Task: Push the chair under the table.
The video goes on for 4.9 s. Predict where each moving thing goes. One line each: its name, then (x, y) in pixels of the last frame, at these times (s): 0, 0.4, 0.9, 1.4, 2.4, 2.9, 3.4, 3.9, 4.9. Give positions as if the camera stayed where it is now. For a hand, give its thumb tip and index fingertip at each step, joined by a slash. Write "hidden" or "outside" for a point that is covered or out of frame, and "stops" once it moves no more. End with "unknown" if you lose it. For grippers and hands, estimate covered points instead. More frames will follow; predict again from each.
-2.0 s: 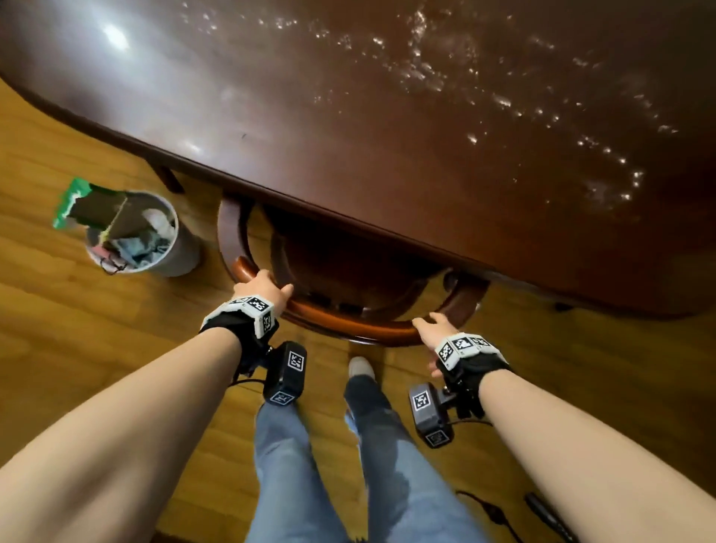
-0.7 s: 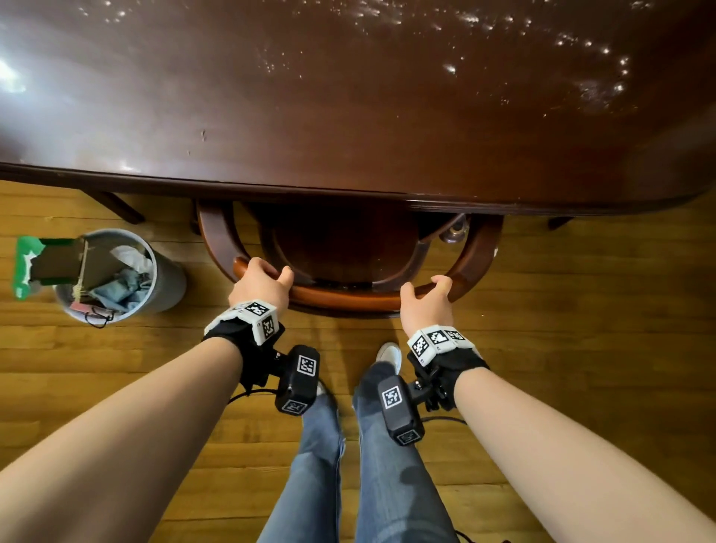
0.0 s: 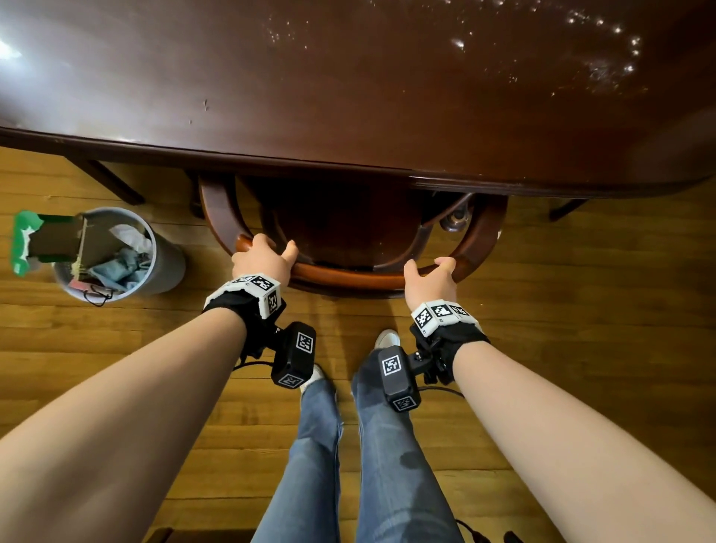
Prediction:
wooden armchair with curved back: (349, 235) (354, 236) (357, 235) (356, 240) (165, 252) (165, 252) hidden hidden hidden
left hand: (291, 241)/(270, 249) (300, 244)/(272, 249) (293, 242)/(257, 240) (292, 247)/(250, 239) outside outside outside outside outside
right hand: (414, 261)/(438, 261) (422, 255)/(441, 258) (416, 257)/(436, 262) (428, 258)/(447, 247) (1, 364)/(29, 336) outside outside outside outside

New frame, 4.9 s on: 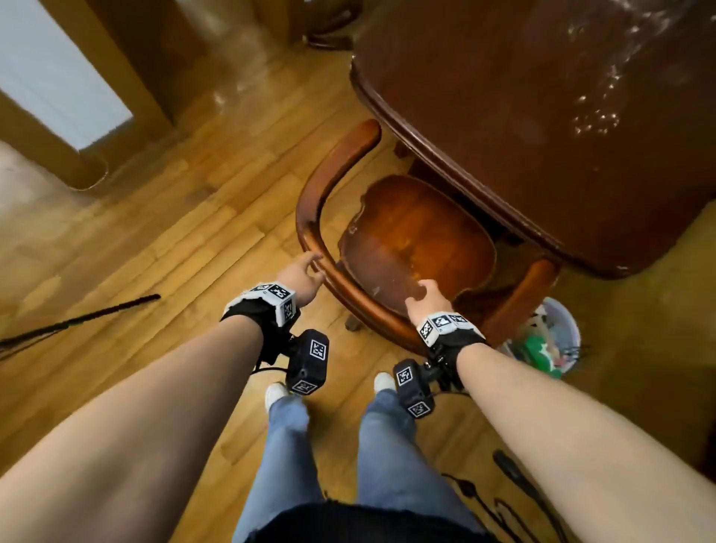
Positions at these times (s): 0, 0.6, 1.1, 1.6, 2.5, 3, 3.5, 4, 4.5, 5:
wooden armchair with curved back: (408, 249) (405, 255) (407, 251) (406, 256) (406, 254) (405, 255) (407, 254) (425, 237) stops
left hand: (323, 270)/(320, 256) (345, 255)/(340, 258) (344, 242)/(336, 243) (328, 250)/(325, 255) (344, 238)/(338, 243) (342, 249)/(338, 251) (330, 253)/(327, 242) (282, 216)/(278, 212) (190, 80)/(190, 88) outside
right hand: (411, 297)/(421, 282) (411, 309)/(419, 320) (398, 299)/(408, 312) (385, 316)/(392, 325) (405, 303)/(412, 317) (411, 310)/(419, 322) (406, 308)/(409, 316) (338, 234)/(340, 240) (254, 108)/(258, 117) (286, 19)/(293, 30)

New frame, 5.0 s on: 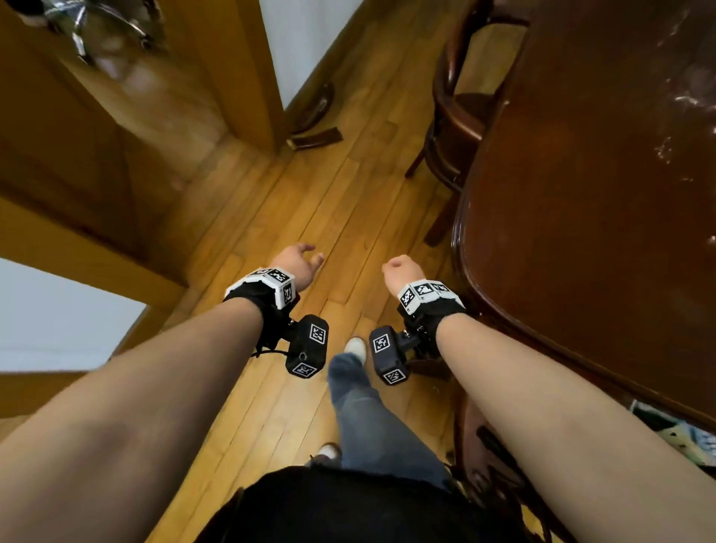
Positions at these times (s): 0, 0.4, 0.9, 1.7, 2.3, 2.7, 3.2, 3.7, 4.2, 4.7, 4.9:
wooden armchair with curved back: (461, 118) (461, 118) (461, 118) (461, 118) (478, 81) (480, 76) (482, 63) (484, 56) (485, 46) (486, 37) (486, 32)
left hand: (323, 252)/(312, 247) (341, 117)/(329, 106) outside/(389, 5) outside/(486, 2) (489, 4)/(483, 15) (475, 14)/(469, 24) (485, 7)/(479, 15) stops
right hand: (387, 266)/(387, 264) (391, 139)/(394, 141) (419, 29)/(421, 35) (488, 29)/(492, 42) (466, 36)/(456, 49) (461, 46)/(457, 57) (463, 38)/(458, 51) (465, 42)/(461, 61) (461, 42)/(455, 55) stops

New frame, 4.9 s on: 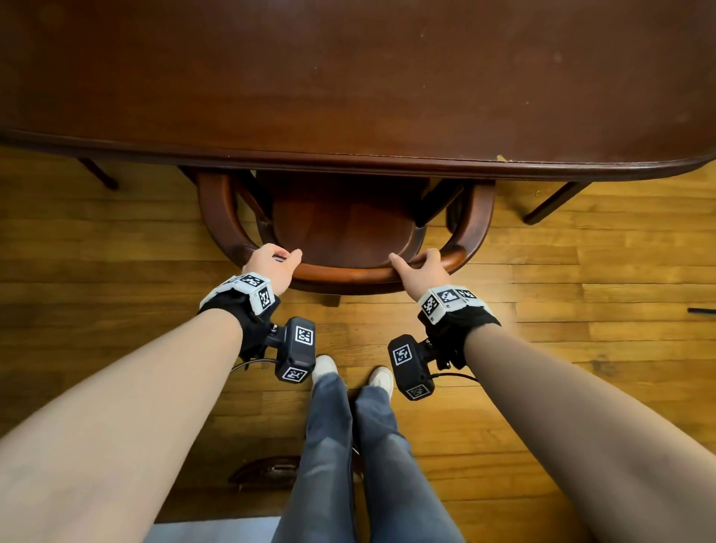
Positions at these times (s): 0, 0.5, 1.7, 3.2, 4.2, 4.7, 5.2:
left hand: (298, 248)/(288, 254) (295, 248)/(286, 254) (491, 238)/(467, 247) outside outside outside outside
right hand: (393, 253)/(413, 262) (394, 254)/(413, 263) (533, 269)/(522, 269) outside outside outside outside

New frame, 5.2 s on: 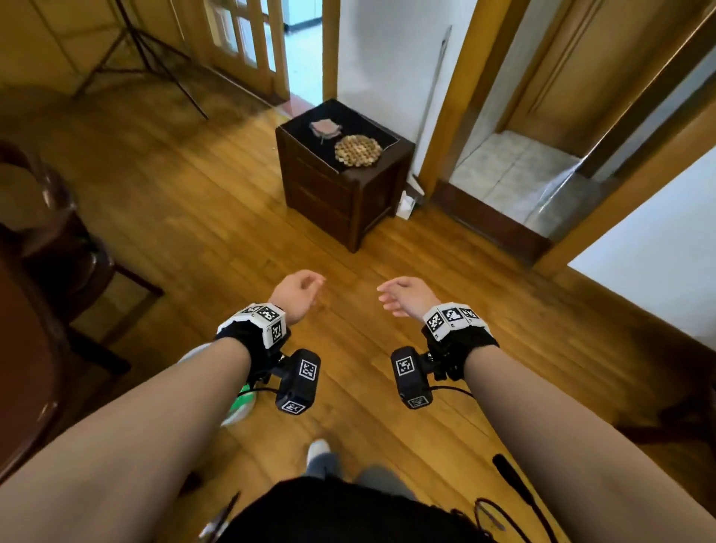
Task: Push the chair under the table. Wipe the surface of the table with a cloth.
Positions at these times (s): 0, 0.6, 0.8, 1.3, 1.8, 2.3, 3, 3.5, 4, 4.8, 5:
pink cloth with dark edging: (326, 129) (326, 129) (326, 129) (326, 129) (326, 129) (324, 128) (232, 59) (80, 36) outside outside outside
left hand: (322, 279)/(326, 282) (315, 120)/(318, 128) (308, 100)/(311, 107) (295, 76)/(298, 83) (310, 108)/(310, 112) (315, 124)/(312, 129) (214, 52)/(217, 59) (58, 31)/(55, 38) outside outside outside
right hand: (383, 284)/(375, 289) (365, 128)/(358, 137) (348, 104)/(342, 113) (328, 86)/(326, 94) (335, 117)/(339, 122) (329, 125)/(331, 130) (241, 57)/(238, 59) (81, 25)/(81, 30) outside outside outside

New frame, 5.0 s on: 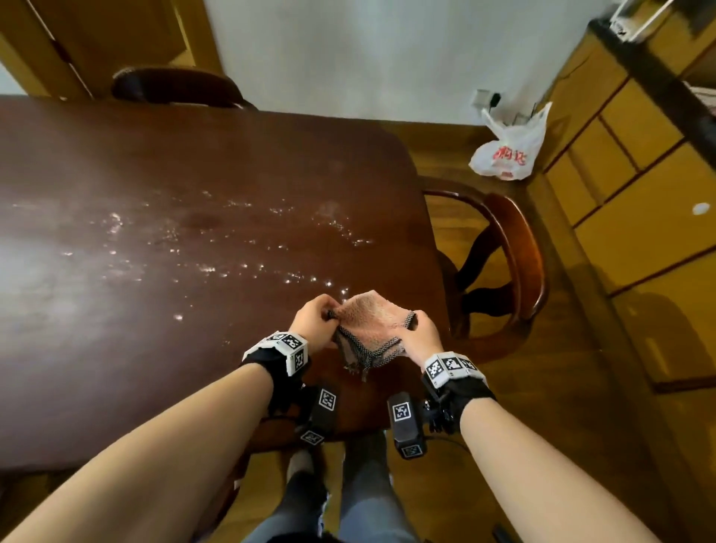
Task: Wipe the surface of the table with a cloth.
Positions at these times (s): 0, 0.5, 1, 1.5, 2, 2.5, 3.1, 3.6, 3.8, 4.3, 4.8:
pink cloth with dark edging: (370, 326) (389, 269) (380, 260) (322, 221) (316, 214) (333, 197) (328, 159) (304, 146) (354, 162) (335, 210) (386, 271)
left hand: (332, 319)/(340, 312) (354, 269)/(356, 261) (309, 255)/(307, 243) (295, 242)/(274, 216) (299, 241)/(275, 211) (302, 193)/(284, 174) (312, 181)/(285, 151) (308, 181)/(275, 152) (306, 190)/(277, 160) (304, 224)/(273, 200) (295, 299)/(256, 279)
right hand: (394, 331)/(397, 320) (415, 266)/(417, 263) (371, 273)/(369, 254) (315, 233)/(311, 216) (307, 230)/(304, 209) (328, 211)/(323, 193) (324, 169)/(317, 154) (300, 157)/(292, 142) (348, 170)/(345, 154) (328, 224)/(321, 206) (380, 285)/(375, 262)

